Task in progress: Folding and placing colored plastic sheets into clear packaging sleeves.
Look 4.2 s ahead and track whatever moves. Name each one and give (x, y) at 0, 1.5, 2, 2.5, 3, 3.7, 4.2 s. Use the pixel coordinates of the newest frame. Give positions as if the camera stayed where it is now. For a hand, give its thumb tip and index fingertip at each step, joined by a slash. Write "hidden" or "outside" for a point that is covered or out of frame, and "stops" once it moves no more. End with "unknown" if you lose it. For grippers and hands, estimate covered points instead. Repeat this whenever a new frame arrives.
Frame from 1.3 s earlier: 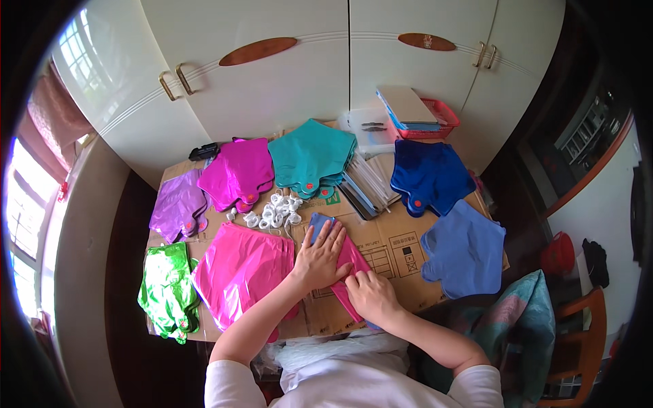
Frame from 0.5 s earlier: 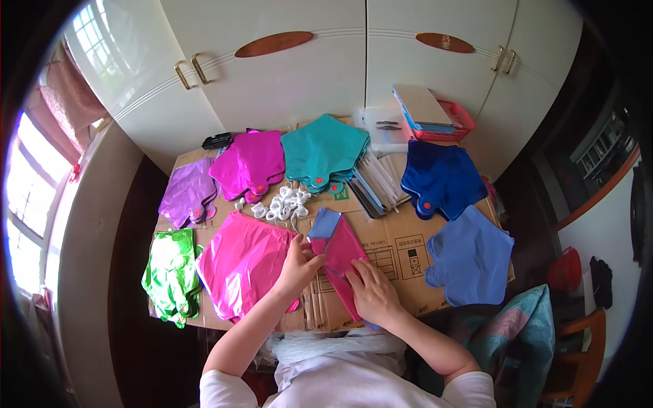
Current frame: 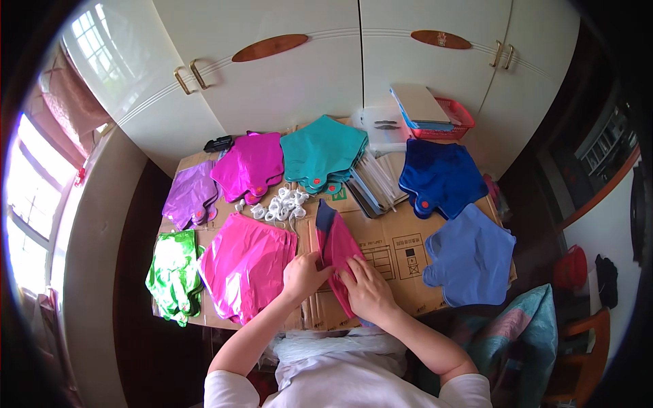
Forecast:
pink foil balloon bundle: (341, 257) (356, 287) (360, 292) (357, 296) (354, 295) (357, 318) (342, 296)
left hand: (333, 269)/(318, 265) (329, 286)/(339, 267) (328, 289)/(339, 267) (330, 291)/(339, 267) (334, 328)/(343, 295) (337, 330)/(340, 325) (320, 298)/(323, 294)
right hand: (351, 286)/(344, 270) (377, 285)/(365, 271) (363, 264)/(353, 258) (366, 286)/(352, 274) (367, 286)/(352, 279) (374, 325)/(359, 308) (367, 289)/(358, 290)

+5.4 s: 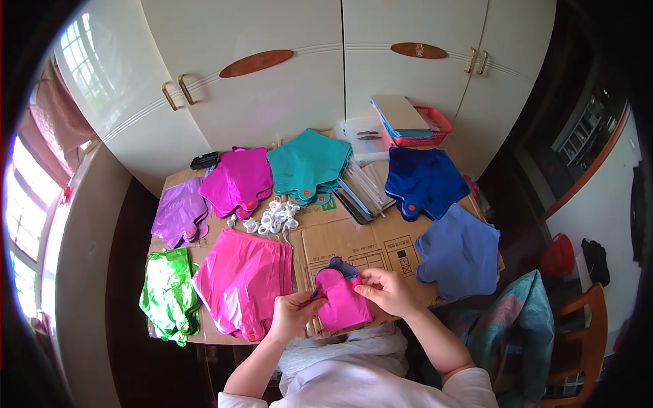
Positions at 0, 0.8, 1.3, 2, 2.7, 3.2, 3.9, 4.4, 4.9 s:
pink foil balloon bundle: (341, 299) (352, 290) (352, 288) (348, 287) (353, 289) (346, 296) (341, 297) (346, 307) (358, 325)
left hand: (323, 300)/(322, 299) (325, 289)/(323, 284) (327, 283)/(323, 278) (322, 283)/(322, 281) (325, 299)/(328, 289) (325, 303)/(328, 291) (329, 302)/(329, 275) (323, 253)/(326, 245) (348, 225)/(350, 222)
right hand: (355, 287)/(357, 283) (358, 262)/(351, 261) (359, 261)/(356, 260) (361, 264)/(352, 257) (359, 264)/(350, 258) (351, 280)/(346, 271) (349, 300)/(344, 275) (351, 337)/(350, 291) (367, 326)/(359, 309)

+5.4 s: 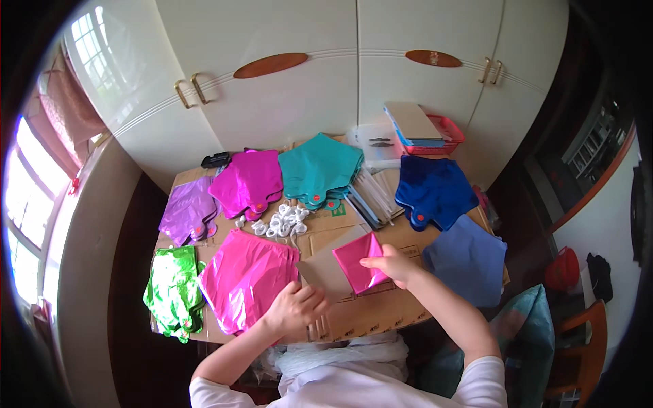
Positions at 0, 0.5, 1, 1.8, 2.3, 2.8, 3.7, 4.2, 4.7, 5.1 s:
pink foil balloon bundle: (361, 262) (331, 279) (336, 277) (350, 295) (350, 296) (350, 298) (348, 297) (346, 298) (351, 295) (348, 300)
backing card with blue barcode flap: (329, 267) (351, 262) (337, 269) (348, 284) (349, 285) (349, 286) (349, 287) (349, 288) (351, 285) (347, 290)
small white ribbon coil: hidden hidden hidden (306, 228) (343, 259) (352, 261) hidden hidden hidden hidden
left hand: (315, 307)/(320, 300) (319, 321)/(318, 299) (327, 324)/(324, 297) (348, 331)/(357, 316) (349, 332)/(357, 315) (347, 330)/(357, 314) (346, 330)/(357, 315) (350, 322)/(351, 315) (354, 321)/(354, 315) (355, 329)/(352, 315)
right hand: (361, 261)/(356, 255) (329, 277)/(332, 272) (335, 272)/(339, 250) (309, 237)/(308, 231) (352, 255)/(354, 253) (353, 272)/(355, 251) (325, 278)/(326, 261) (323, 274)/(315, 261) (390, 155)/(385, 145) (380, 163)/(380, 162)

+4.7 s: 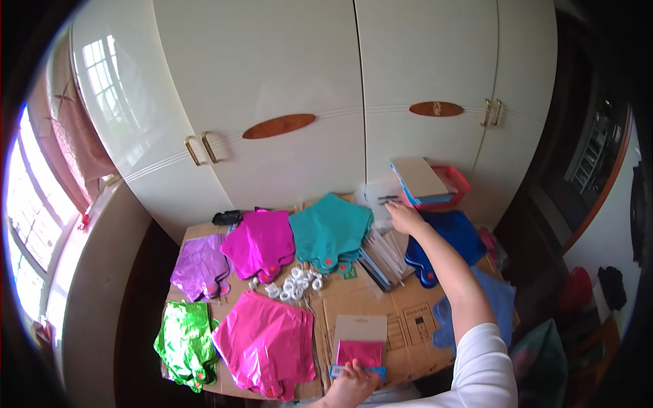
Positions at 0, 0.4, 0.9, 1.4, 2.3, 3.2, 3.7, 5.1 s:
pink foil balloon bundle: (360, 353) (357, 357) (358, 352) (357, 351) (358, 370) (356, 357) (358, 352) (347, 347)
backing card with blue barcode flap: (360, 344) (356, 348) (357, 343) (357, 342) (360, 361) (359, 349) (360, 345) (347, 338)
clear packaging sleeve: (383, 202) (373, 211) (383, 186) (391, 257) (380, 330) (365, 335) (363, 337) (344, 335)
left hand: (365, 376)/(364, 371) (365, 384)/(362, 371) (362, 376)/(361, 373) (358, 374)/(361, 368) (351, 394)/(353, 390) (357, 381)/(358, 376) (354, 375)/(358, 371) (322, 362)/(325, 361)
right hand: (392, 213)/(386, 203) (382, 221)/(382, 219) (386, 187)/(386, 184) (404, 265)/(399, 262) (374, 333)/(375, 334) (372, 347)/(372, 345) (394, 336)/(402, 314) (368, 359)/(362, 358)

